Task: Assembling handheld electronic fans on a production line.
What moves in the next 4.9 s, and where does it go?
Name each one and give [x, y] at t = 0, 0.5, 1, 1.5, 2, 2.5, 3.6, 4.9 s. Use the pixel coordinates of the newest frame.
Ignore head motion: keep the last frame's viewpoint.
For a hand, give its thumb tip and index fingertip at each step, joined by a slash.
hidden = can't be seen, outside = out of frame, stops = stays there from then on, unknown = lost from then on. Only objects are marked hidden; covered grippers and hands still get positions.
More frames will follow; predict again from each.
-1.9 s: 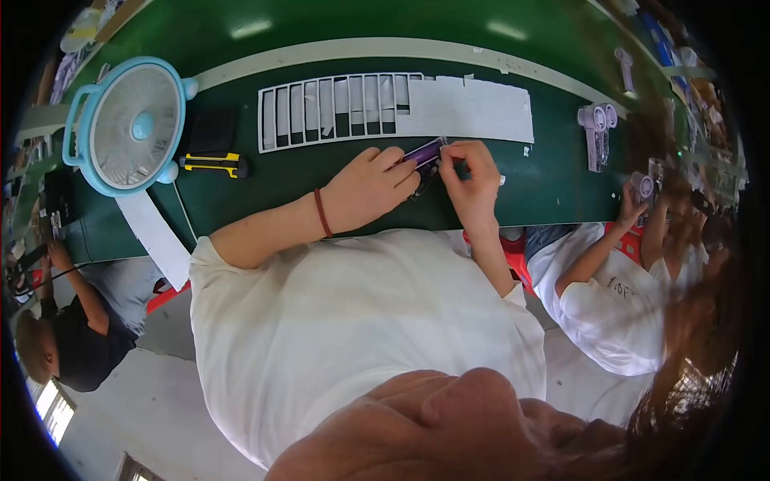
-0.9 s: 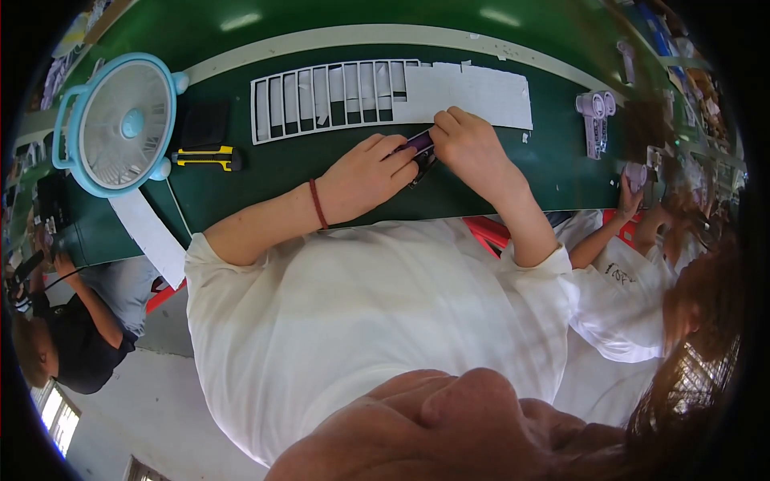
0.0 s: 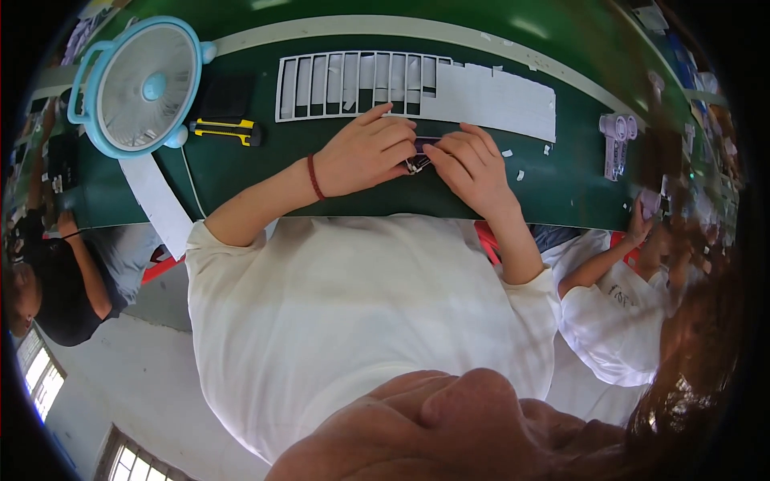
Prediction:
lilac handheld fan: [414, 149] [410, 146] [414, 147] [415, 149] [422, 148] [469, 141] [610, 131] [610, 131]
left hand: [405, 171]/[409, 153] [396, 158]/[405, 149] [398, 157]/[405, 144] [399, 160]/[421, 143] [400, 158]/[419, 146] [403, 149]/[413, 90] [403, 156]/[423, 130] unknown
right hand: [437, 161]/[426, 143] [446, 174]/[448, 149] [442, 162]/[441, 140] [431, 167]/[424, 143] [429, 175]/[436, 143] [450, 152]/[475, 116] [460, 120]/[481, 81] unknown

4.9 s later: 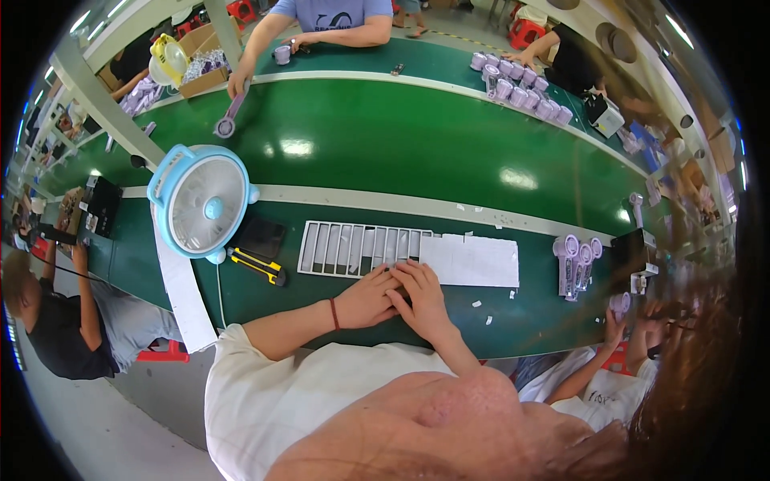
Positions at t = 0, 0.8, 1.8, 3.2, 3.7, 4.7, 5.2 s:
lilac handheld fan: hidden [343, 113] [355, 116] [430, 327] [386, 299] stops

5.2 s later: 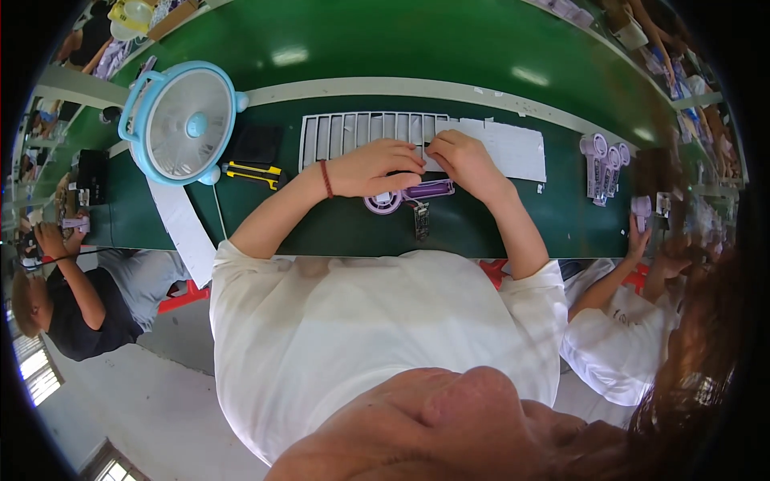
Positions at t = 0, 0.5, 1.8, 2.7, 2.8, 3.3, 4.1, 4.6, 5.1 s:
lilac handheld fan: [404, 194] [404, 194] [415, 196] [401, 193] [404, 190] [398, 188] [416, 191] [422, 207] [426, 202]
left hand: [414, 188]/[419, 174] [420, 195]/[421, 172] [410, 211]/[425, 201] [395, 215]/[416, 204] [394, 214]/[416, 204] [392, 210]/[414, 202] [401, 214]/[417, 198] [413, 217]/[420, 203] [412, 214]/[419, 208]
right hand: [437, 155]/[433, 151] [439, 146]/[439, 141] [454, 190]/[452, 186] [438, 199]/[441, 196] [438, 197]/[443, 195] [431, 190]/[435, 188] [435, 223]/[444, 187] [461, 226]/[460, 201] [464, 215]/[462, 194]

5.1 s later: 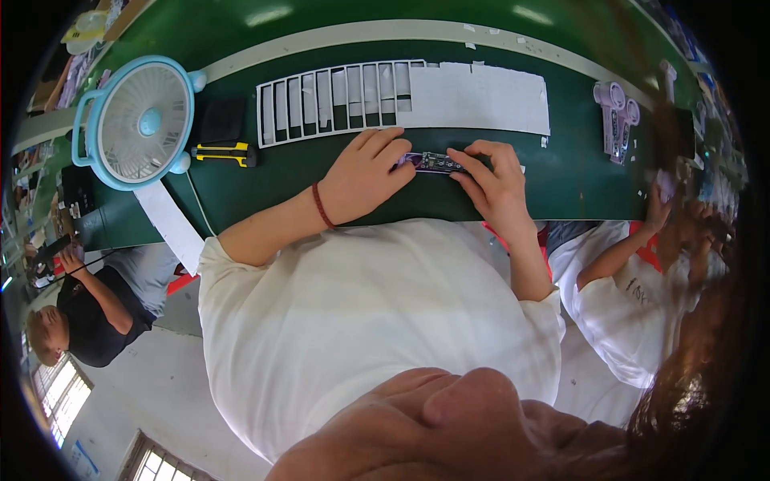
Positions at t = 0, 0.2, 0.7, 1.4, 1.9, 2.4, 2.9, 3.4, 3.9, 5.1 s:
lilac handheld fan: [411, 162] [414, 164] [409, 163] [407, 162] [415, 165] [587, 102] [612, 115] stops
lilac handheld fan: hidden hidden hidden outside outside outside outside outside [510, 33] [407, 162]
left hand: [398, 175]/[406, 168] [399, 175]/[403, 168] [402, 174]/[415, 141] [394, 171]/[410, 160] [418, 179]/[421, 93] [419, 174]/[444, 139] [400, 88]/[420, 45] outside [436, 18]/[451, 2] [404, 191]/[425, 171]
right hand: [458, 173]/[455, 151] [451, 180]/[445, 156] [439, 178]/[432, 156] [425, 189]/[433, 151] [412, 188]/[412, 145] [567, 91]/[601, 80] [595, 106]/[624, 91] [435, 148]/[440, 133] [464, 125]/[526, 96] [481, 225]/[459, 199]

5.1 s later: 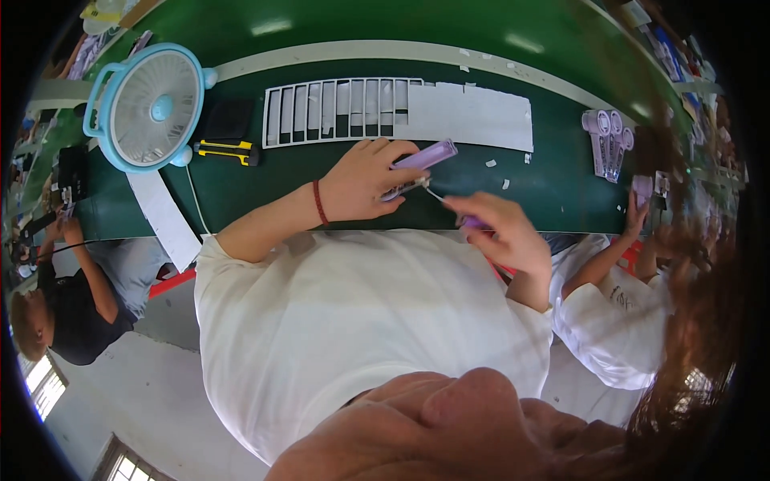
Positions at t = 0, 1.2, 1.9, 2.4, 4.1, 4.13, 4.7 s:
lilac handheld fan: [405, 166] [419, 183] [413, 185] [413, 185] [413, 185] [413, 185] [422, 179]
small black adhesive pad: hidden hidden [394, 123] [460, 148] [450, 174] [455, 176] [458, 170]
left hand: [396, 200]/[418, 181] [403, 207]/[416, 196] [378, 150]/[394, 139] [385, 215]/[416, 170] [425, 174]/[428, 168] [418, 171]/[418, 164] [413, 208]/[437, 187]
right hand: [468, 231]/[449, 206] [457, 198]/[446, 186] [406, 133]/[405, 128] [465, 149]/[464, 142] [457, 179]/[459, 176] stops

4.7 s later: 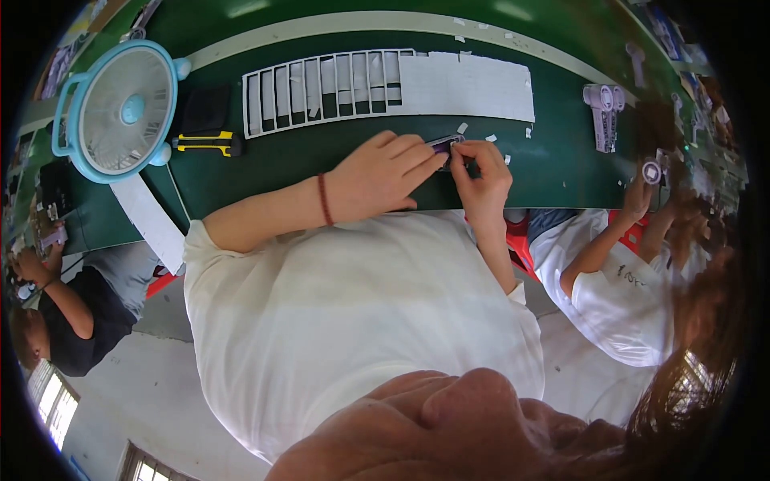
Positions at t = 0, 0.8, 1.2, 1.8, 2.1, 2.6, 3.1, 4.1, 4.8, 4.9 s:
lilac handheld fan: [417, 156] [415, 157] [408, 157] [407, 159] [406, 159] [408, 158] [409, 158] [508, 104] [587, 101] [593, 105]
left hand: [409, 188]/[434, 165] [408, 182]/[413, 175] [402, 182]/[407, 173] [398, 168]/[405, 155] [393, 169]/[401, 163] [394, 170]/[397, 163] [398, 168]/[414, 148] [390, 93]/[396, 53] outside outside
right hand: [457, 153]/[459, 150] [463, 158]/[456, 146] [464, 150]/[461, 139] [447, 184]/[445, 157] [451, 175]/[451, 152] [440, 172]/[439, 152] [425, 170]/[419, 149] [485, 115]/[514, 82] [563, 97]/[597, 85] [548, 97]/[577, 79]

